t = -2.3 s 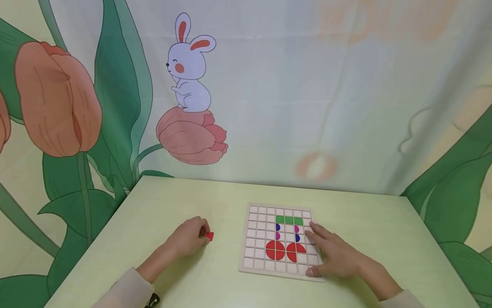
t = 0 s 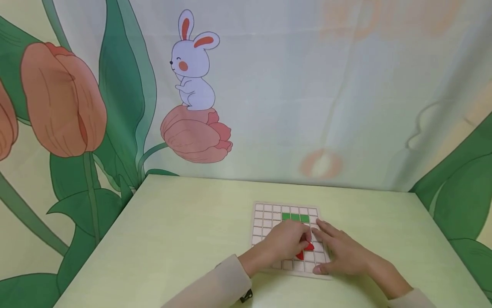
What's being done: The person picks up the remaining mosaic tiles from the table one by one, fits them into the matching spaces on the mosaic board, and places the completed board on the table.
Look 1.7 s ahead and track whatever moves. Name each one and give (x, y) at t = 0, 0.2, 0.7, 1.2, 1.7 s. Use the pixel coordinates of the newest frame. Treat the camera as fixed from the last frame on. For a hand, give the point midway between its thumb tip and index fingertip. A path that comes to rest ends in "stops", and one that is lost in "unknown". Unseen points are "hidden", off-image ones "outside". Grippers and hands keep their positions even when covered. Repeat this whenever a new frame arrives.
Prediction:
left hand: (302, 237) (302, 238) (303, 240) (303, 243) (303, 248)

